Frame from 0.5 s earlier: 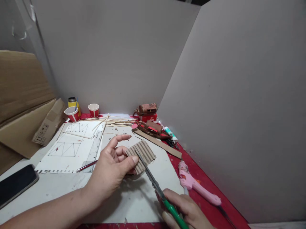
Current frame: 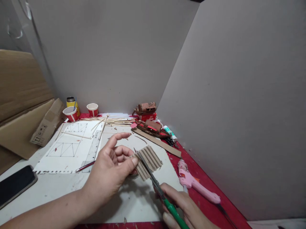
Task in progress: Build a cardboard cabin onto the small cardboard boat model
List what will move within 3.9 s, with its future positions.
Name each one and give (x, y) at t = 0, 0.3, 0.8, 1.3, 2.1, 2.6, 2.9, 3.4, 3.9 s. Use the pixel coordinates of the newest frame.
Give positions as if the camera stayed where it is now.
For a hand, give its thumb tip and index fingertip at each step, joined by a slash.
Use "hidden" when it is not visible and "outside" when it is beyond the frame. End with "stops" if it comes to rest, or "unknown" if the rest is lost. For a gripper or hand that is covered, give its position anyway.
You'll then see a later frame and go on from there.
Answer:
green and orange scissors: hidden hidden (162, 181) (163, 162) (158, 155) stops
narrow corrugated cardboard strip: (141, 168) (142, 169) (142, 166) (131, 149) (129, 168) (133, 202) (135, 188) (128, 170) (126, 169)
wide corrugated cardboard piece: (151, 158) (152, 159) (148, 178) (144, 201) stops
left hand: (142, 155)/(129, 135) (143, 157)/(131, 137) (142, 153)/(131, 134) (125, 143)/(120, 138) (125, 172)/(120, 161) (122, 222)/(118, 221) (120, 193)/(125, 187) (115, 180)/(125, 174) (114, 175)/(121, 171)

